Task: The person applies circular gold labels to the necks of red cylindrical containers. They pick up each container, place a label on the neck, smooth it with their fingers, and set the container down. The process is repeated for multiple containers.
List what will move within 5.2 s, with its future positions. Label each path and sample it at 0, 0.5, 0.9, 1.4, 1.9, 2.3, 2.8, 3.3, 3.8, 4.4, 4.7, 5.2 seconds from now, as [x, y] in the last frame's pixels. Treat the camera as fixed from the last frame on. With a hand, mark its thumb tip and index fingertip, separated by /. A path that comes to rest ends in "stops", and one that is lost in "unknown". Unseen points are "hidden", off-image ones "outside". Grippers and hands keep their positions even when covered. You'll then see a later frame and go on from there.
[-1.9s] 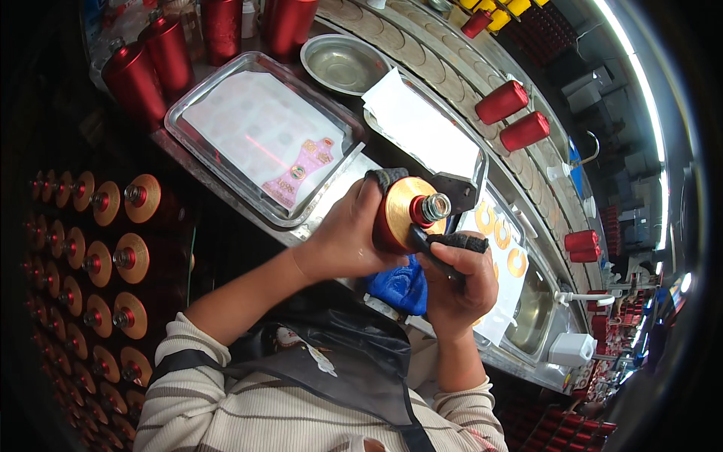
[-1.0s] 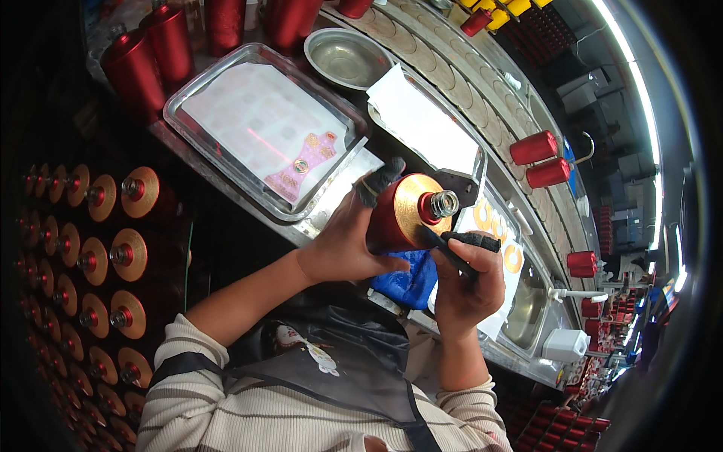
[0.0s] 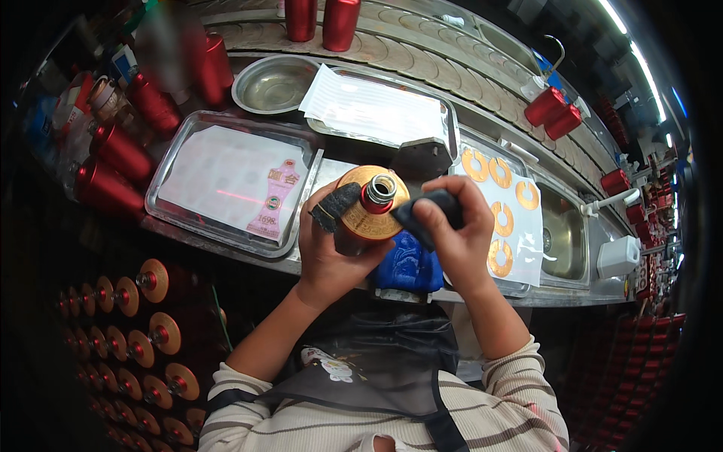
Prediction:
red bottle with gold shoulder: [365, 211] [368, 219] [370, 217] [373, 191] [421, 235] [421, 228] stops
dark blue squeegee: [424, 218] [392, 160] [424, 166] [441, 274] [455, 267] [455, 261] [415, 132] [374, 119] [554, 134] [582, 352] [531, 355] [510, 334]
white cover sheet: [375, 110] [375, 110] [375, 110] [375, 110] [375, 110] [375, 110] [352, 110] [371, 125] [491, 103] [553, 338] hidden hidden
left hand: [387, 243]/[350, 187] [363, 270]/[359, 180] [386, 259]/[357, 186] [391, 221]/[344, 148] [447, 211]/[400, 184] [449, 211]/[394, 180] [291, 120]/[295, 104] [309, 112]/[298, 109] [261, 137]/[253, 134] [266, 152]/[273, 133] [274, 155]/[278, 136] [270, 137]/[270, 125]
right hand: [415, 206]/[428, 192] [376, 154]/[380, 143] [415, 182]/[419, 164] [435, 274]/[438, 251] [431, 266]/[441, 228] [437, 256]/[441, 226] [388, 104]/[384, 100] [348, 98]/[353, 103] [561, 97]/[552, 96] [602, 340]/[597, 338] [545, 342]/[545, 344] [527, 279]/[536, 253]

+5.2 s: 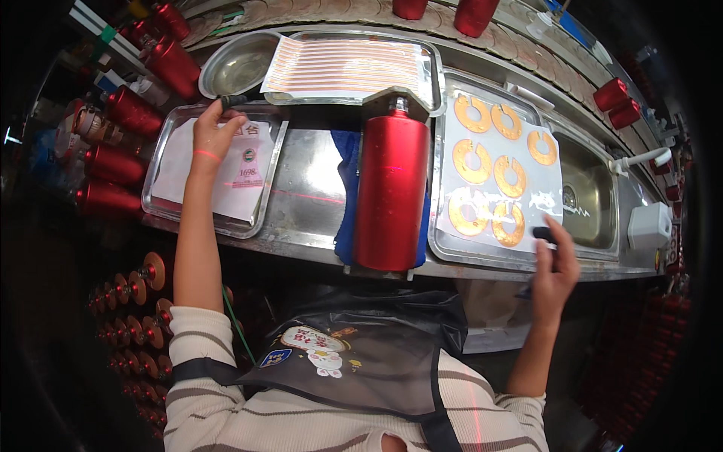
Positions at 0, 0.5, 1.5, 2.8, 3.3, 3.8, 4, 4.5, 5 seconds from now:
dark blue squeegee: [528, 308] [433, 247] [440, 251] hidden hidden hidden hidden hidden hidden
pink decal with gold lettering: [249, 155] [312, 215] [398, 199] stops
left hand: [240, 119]/[238, 107] [282, 214]/[272, 171] [377, 157]/[367, 112] [390, 250]/[382, 172] [392, 253]/[390, 171] [396, 253]/[393, 173] [396, 258]/[397, 183] [397, 253]/[393, 173] [398, 251]/[389, 164]
right hand: [540, 250]/[551, 219] [415, 260]/[420, 194] [397, 247]/[407, 179] [396, 248]/[413, 161] [399, 226]/[411, 140] [403, 221]/[418, 143] [398, 225]/[410, 149] [400, 225]/[413, 144] [400, 218]/[419, 136]

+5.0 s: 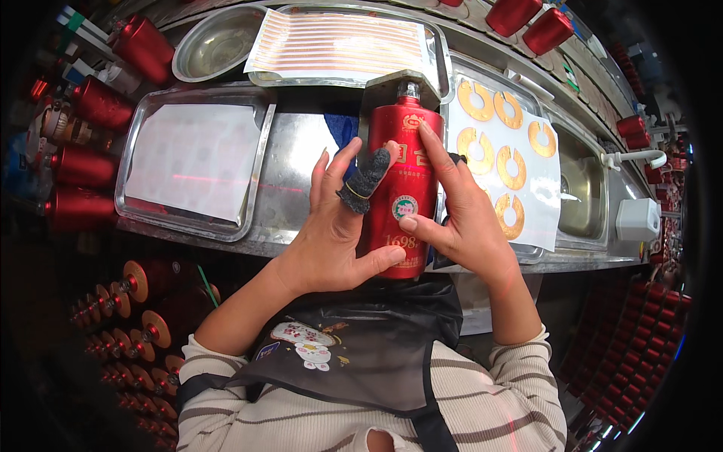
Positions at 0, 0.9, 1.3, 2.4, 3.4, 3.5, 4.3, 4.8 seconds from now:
dark blue squeegee: hidden hidden hidden [400, 263] [445, 170] [472, 161] [451, 138] [383, 234]
left hand: [402, 252]/[395, 159] [387, 255]/[384, 159] [386, 256]/[377, 155] [356, 242]/[342, 162] [390, 206]/[373, 195] [385, 186]/[370, 179] [394, 274]/[378, 254] [327, 256]/[334, 254]
right hand: [404, 216]/[426, 127] [409, 257]/[428, 160] [412, 251]/[430, 155] [406, 282]/[393, 272] [452, 160]/[465, 146] [471, 149]/[482, 141] [448, 148]/[447, 133] [385, 280]/[371, 268]

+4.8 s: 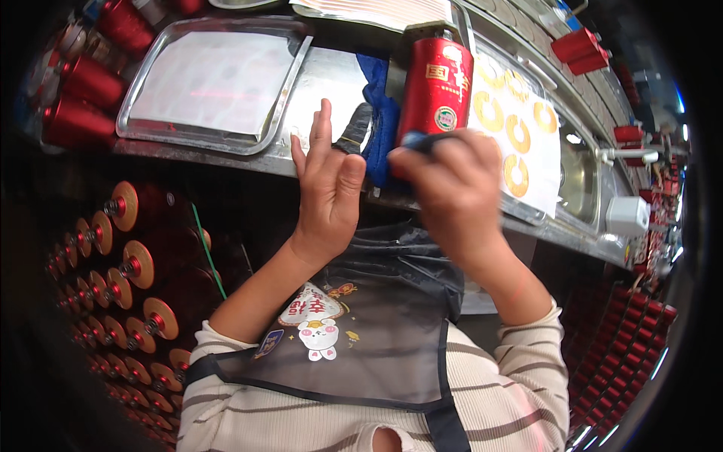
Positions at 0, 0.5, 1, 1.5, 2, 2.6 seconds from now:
dark blue squeegee: [423, 144] [462, 196] [473, 161] [490, 148] [502, 86] [547, 51]
left hand: [362, 164]/[360, 176] [420, 165]/[406, 128] [331, 22]/[315, 15] outside outside outside
right hand: [418, 195]/[410, 175] [467, 182]/[476, 176] [482, 139]/[489, 136] [500, 139]/[499, 129] [509, 67]/[505, 67] [521, 13]/[521, 29]

